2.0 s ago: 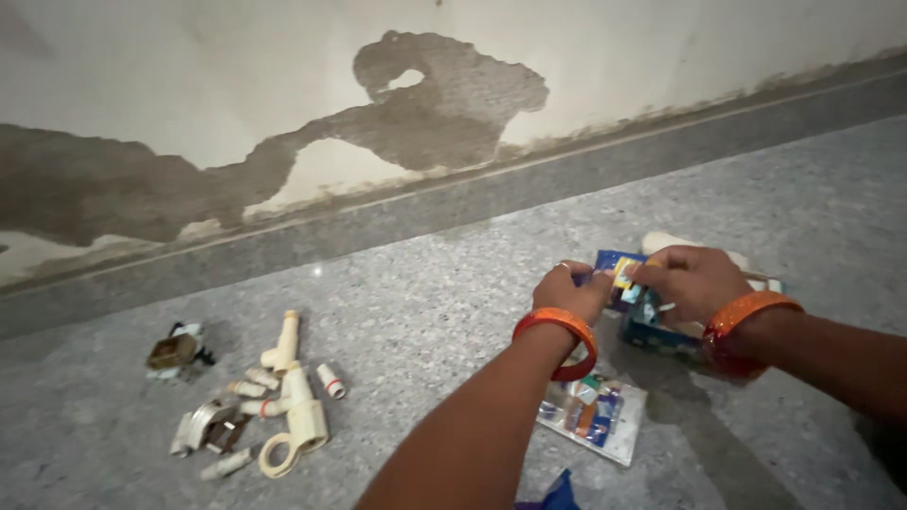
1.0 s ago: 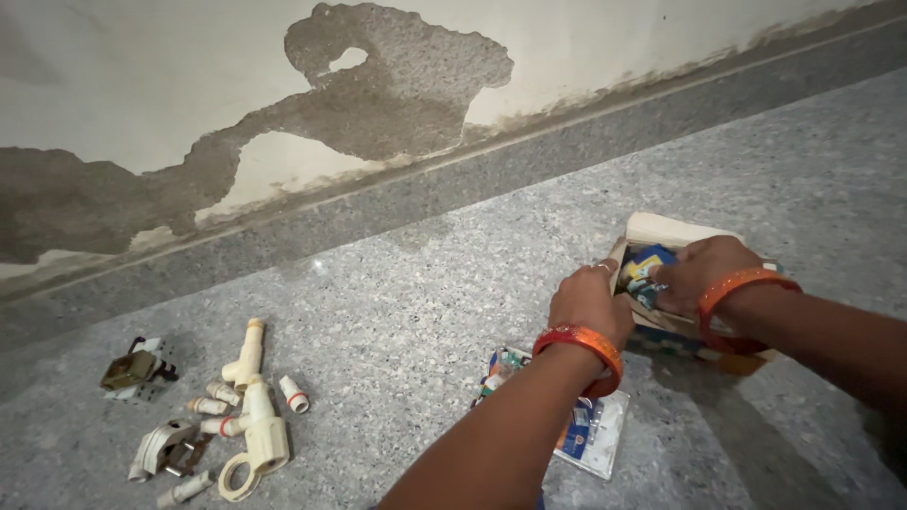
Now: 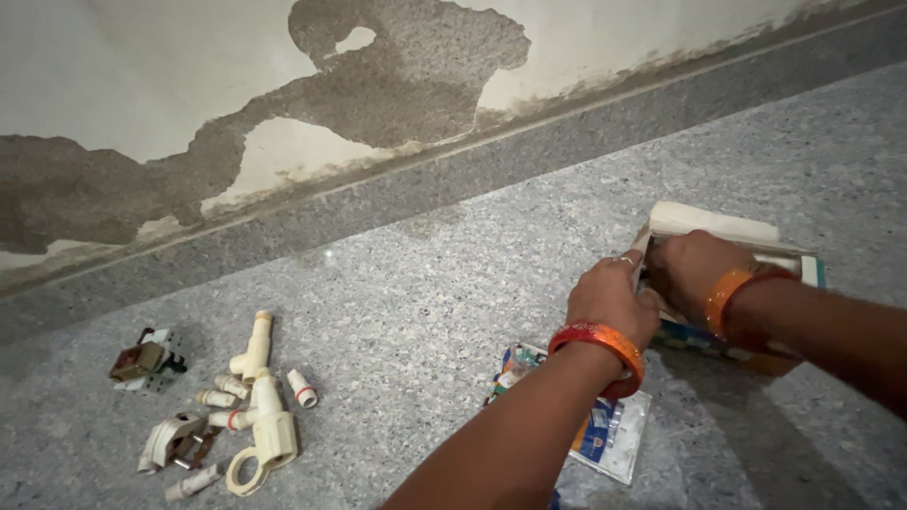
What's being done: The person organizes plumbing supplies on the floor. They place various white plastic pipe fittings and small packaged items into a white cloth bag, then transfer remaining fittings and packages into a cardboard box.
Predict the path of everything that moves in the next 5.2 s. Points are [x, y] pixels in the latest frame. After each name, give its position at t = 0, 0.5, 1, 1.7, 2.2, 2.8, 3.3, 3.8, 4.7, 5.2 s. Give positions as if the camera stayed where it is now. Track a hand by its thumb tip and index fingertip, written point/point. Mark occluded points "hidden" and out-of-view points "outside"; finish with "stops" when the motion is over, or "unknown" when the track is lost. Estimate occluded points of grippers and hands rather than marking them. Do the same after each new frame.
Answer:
purple, yellow and orange packet: [557, 509] [557, 509] [557, 509] outside outside [601, 427] [648, 322] [750, 251] [682, 263] [686, 269]
left hand: [647, 294]/[637, 256] [652, 297]/[664, 265] [572, 405]/[568, 393] outside/[521, 502] [547, 503]/[543, 483] [570, 445]/[545, 423] [645, 330]/[621, 324] [697, 301]/[678, 287] [690, 307]/[653, 260] [696, 306]/[675, 275]
right hand: [663, 289]/[665, 284] [675, 274]/[681, 276] [657, 402]/[675, 409] outside outside [594, 414]/[583, 405] [665, 334]/[642, 302] [767, 237]/[777, 241] [704, 246]/[706, 232] [709, 271]/[710, 275]

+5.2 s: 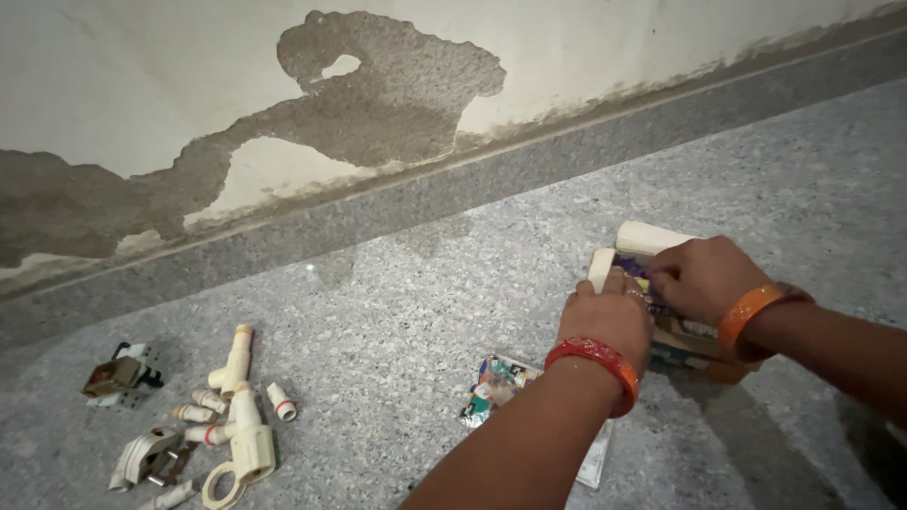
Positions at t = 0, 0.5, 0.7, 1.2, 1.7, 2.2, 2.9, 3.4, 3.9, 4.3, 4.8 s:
purple, yellow and orange packet: [638, 282] [645, 293] [640, 296] [647, 302] [655, 308] stops
purple and teal packet: hidden hidden hidden hidden outside outside [409, 436] [593, 293] [681, 275] [671, 274] [671, 275]
left hand: [644, 317]/[627, 288] [629, 309]/[629, 286] [628, 306]/[618, 280] [538, 306]/[535, 284] [401, 416]/[389, 424] [357, 473]/[354, 472] [405, 409]/[406, 417] [561, 296]/[546, 276] [669, 326]/[644, 259] [698, 359]/[666, 282] [676, 323]/[651, 269]
right hand: [658, 284]/[660, 287] [643, 289]/[644, 283] [643, 284]/[644, 278] [587, 236]/[604, 256] [443, 405]/[468, 405] outside/[420, 504] [424, 418]/[447, 404] [619, 285]/[629, 263] [706, 281]/[724, 286] [688, 280]/[674, 274] [693, 279]/[685, 270]

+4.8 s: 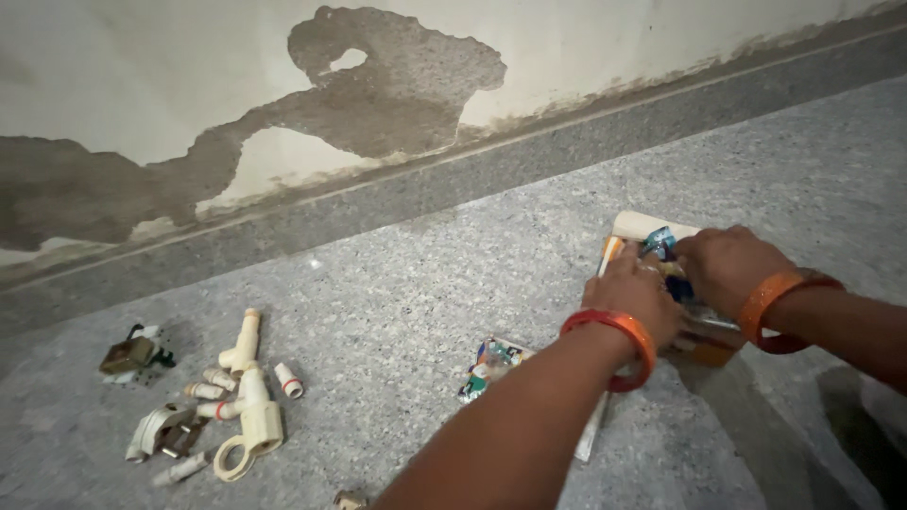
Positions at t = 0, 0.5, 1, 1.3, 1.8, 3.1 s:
blue and white packet: outside outside outside outside [449, 486] [660, 283]
left hand: [671, 310]/[648, 257] [518, 329]/[507, 303] [405, 441]/[397, 450] [447, 463]/[435, 472] [466, 402]/[465, 398] [623, 294]/[636, 283]
right hand: [689, 267]/[681, 258] [578, 268]/[591, 279] [464, 426]/[498, 432] [470, 481]/[506, 471] [497, 428]/[490, 403] [674, 279]/[682, 266]

